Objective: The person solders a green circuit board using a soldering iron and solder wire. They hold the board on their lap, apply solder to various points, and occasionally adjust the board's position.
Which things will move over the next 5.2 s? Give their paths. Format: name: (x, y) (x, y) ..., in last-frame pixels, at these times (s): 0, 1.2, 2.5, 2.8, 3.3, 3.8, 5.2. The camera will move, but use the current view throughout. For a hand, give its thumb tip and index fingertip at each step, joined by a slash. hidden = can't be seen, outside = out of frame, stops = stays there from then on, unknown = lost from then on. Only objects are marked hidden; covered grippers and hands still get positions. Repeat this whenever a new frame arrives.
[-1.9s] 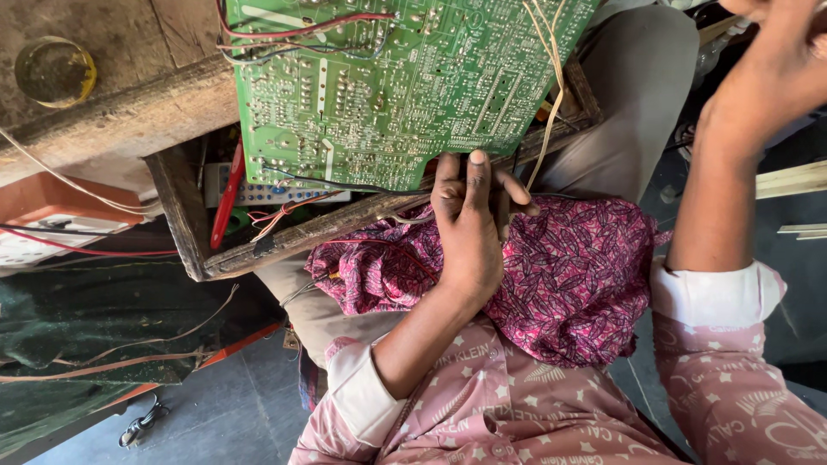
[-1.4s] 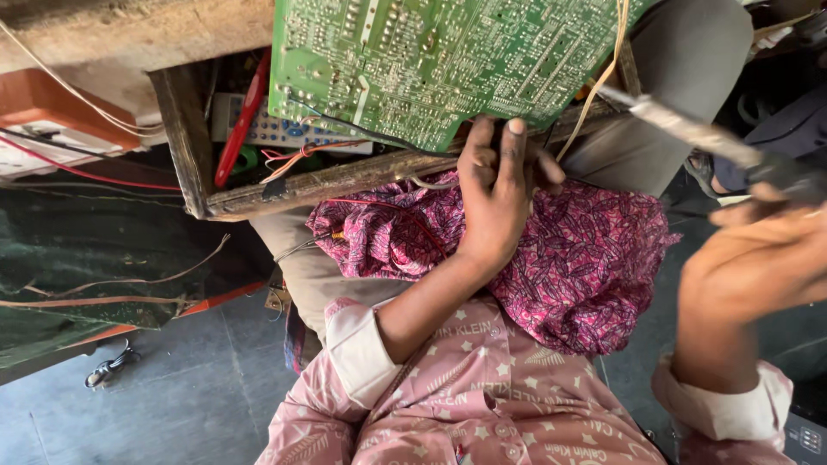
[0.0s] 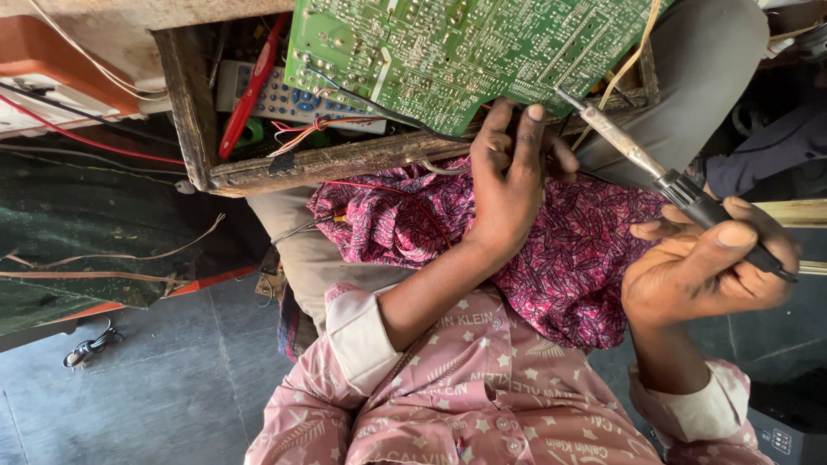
green circuit board: (468, 19) outside outside outside outside outside (484, 1)
soldering iron with black handle: (672, 185) (735, 166) (737, 145) (727, 146) (724, 151) (741, 155) (734, 116)
left hand: (537, 108)/(550, 106) (547, 104)/(552, 121) stops
right hand: (741, 227)/(736, 201) (816, 222)/(809, 194) (813, 197)/(826, 165) (785, 198)/(815, 168) (764, 206)/(813, 177) (786, 209)/outside (815, 157)/(770, 162)

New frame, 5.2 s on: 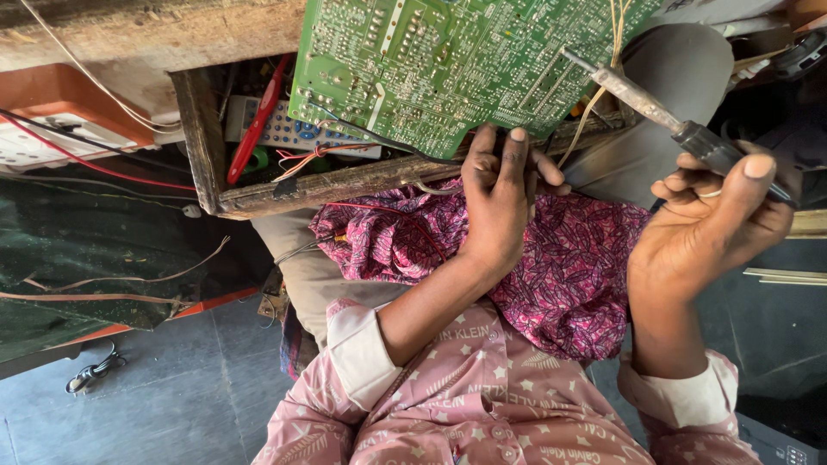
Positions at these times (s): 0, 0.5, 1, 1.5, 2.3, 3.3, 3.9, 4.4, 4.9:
green circuit board: (465, 36) (466, 30) (481, 22) stops
soldering iron with black handle: (685, 133) (634, 80) hidden hidden hidden hidden (720, 152) (730, 158) (688, 148)
green solder wire spool: (255, 159) hidden hidden hidden (279, 121) (286, 130) (607, 208) (546, 166) (532, 109)
left hand: (517, 128)/(523, 144) (511, 130)/(523, 159) (510, 192)/(497, 162) (282, 140)/(277, 118) (287, 124)/(270, 88) (268, 102)/(276, 101) (664, 242)/(646, 229) (586, 152)/(586, 145) (577, 90)/(564, 70)
right hand: (754, 168)/(720, 173) (694, 192)/(671, 196) unknown

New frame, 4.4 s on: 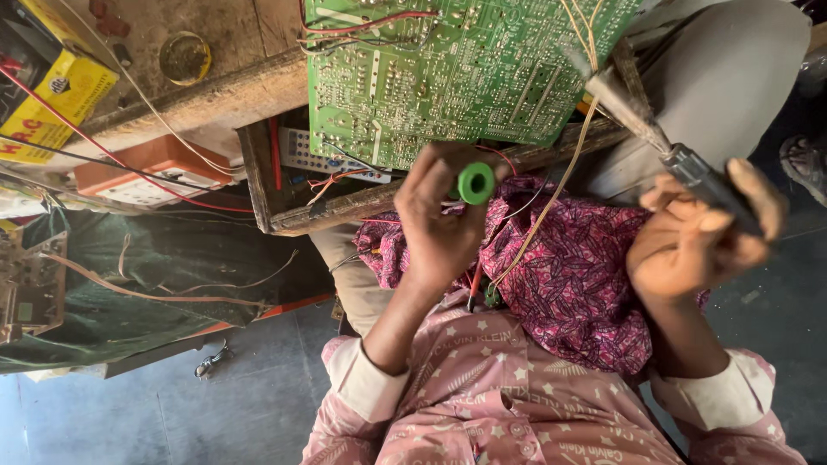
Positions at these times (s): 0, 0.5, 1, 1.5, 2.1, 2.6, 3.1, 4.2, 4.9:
soldering iron with black handle: (675, 158) (647, 150) (658, 147) (632, 175) (649, 164) (644, 149) stops
green solder wire spool: (474, 183) (449, 138) (445, 152) (527, 225) (455, 166) (460, 149) stops
left hand: (503, 169)/(494, 163) (484, 117)/(460, 105) (461, 141)/(449, 130) (574, 223)/(543, 222) (477, 138)/(464, 132) (474, 123)/(462, 117) stops
right hand: (709, 219)/(732, 188) (707, 180)/(677, 171) (723, 174)/(693, 167) (639, 219)/(678, 203) (694, 200)/(705, 171) (694, 181)/(676, 161) (687, 177)/(660, 161) (691, 176)/(669, 161) (688, 179)/(663, 162)

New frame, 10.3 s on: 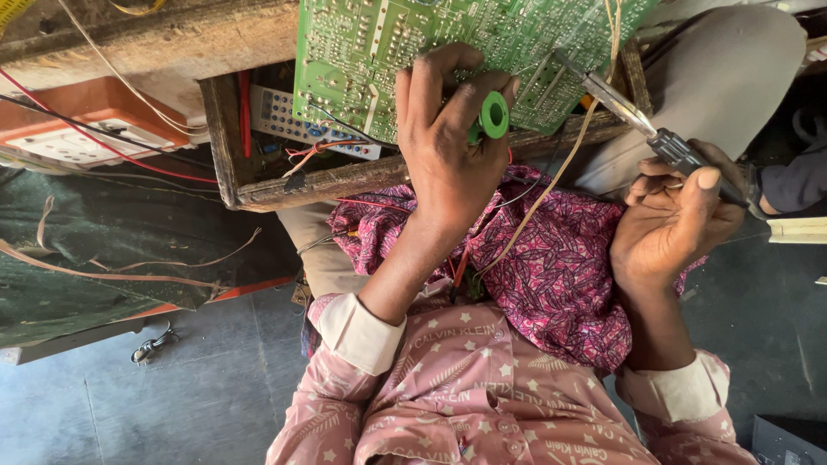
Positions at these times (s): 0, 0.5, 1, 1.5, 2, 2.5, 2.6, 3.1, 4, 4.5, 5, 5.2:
soldering iron with black handle: (660, 139) (662, 142) (663, 145) (662, 143) (667, 146) outside outside outside (668, 87) (618, 139) (655, 148) (651, 146)
green solder wire spool: (492, 115) (493, 117) (501, 116) (501, 116) (500, 119) (490, 136) (492, 144) (495, 156) (471, 156) (458, 157) (490, 150) (489, 148)
left hand: (508, 89)/(502, 74) (511, 87)/(503, 73) (517, 90)/(515, 77) (520, 87)/(514, 77) (519, 91)/(513, 80) (518, 107)/(511, 92) (520, 112)/(512, 98) (513, 140)/(513, 121) (482, 162)/(457, 116) (476, 132)/(465, 116) (511, 113)/(503, 103) (509, 112)/(501, 102)
right hand: (716, 173)/(688, 156) (714, 176)/(689, 163) (713, 182)/(702, 162) (713, 176)/(697, 161) (721, 181)/(704, 162) outside outside (762, 149)/(743, 143) (116, 5)/(174, 49) (679, 167)/(674, 135) (705, 179)/(682, 170) (705, 175)/(679, 166)

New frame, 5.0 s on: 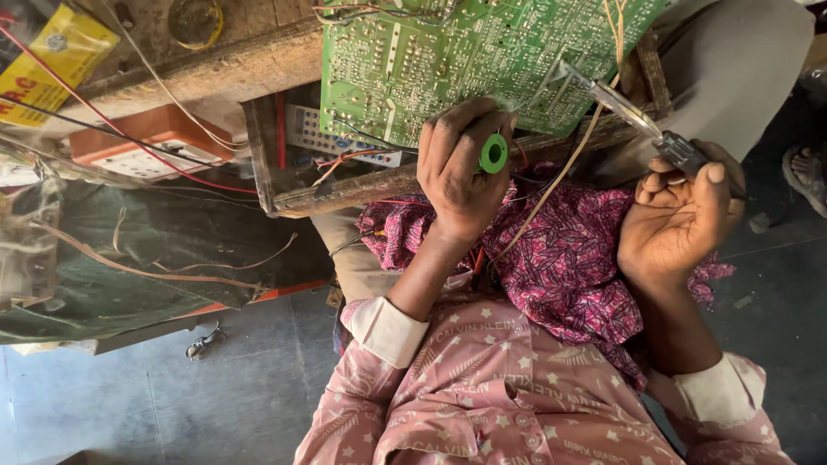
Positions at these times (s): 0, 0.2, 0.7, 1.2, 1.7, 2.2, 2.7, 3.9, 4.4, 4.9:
soldering iron with black handle: (665, 142) (662, 141) (659, 142) (659, 141) (662, 139) (665, 140) (666, 140) (713, 114) (705, 117) (741, 68)
green solder wire spool: (492, 154) (492, 152) (492, 153) (494, 153) (491, 153) (490, 155) (489, 155) (462, 167) stops
left hand: (511, 119)/(501, 111) (510, 118)/(500, 111) (512, 121)/(501, 111) (513, 119)/(503, 112) (509, 119)/(498, 111) (508, 120)/(497, 113) (506, 120)/(496, 113) (474, 142)/(463, 127) stops
right hand: (718, 172)/(695, 163) (717, 167)/(692, 159) (713, 169)/(686, 161) (711, 168)/(691, 157) (717, 165)/(692, 156) (718, 168)/(694, 153) (721, 167)/(696, 157) (767, 165)/(804, 129) (756, 159)/(793, 122) (818, 97)/(823, 81)

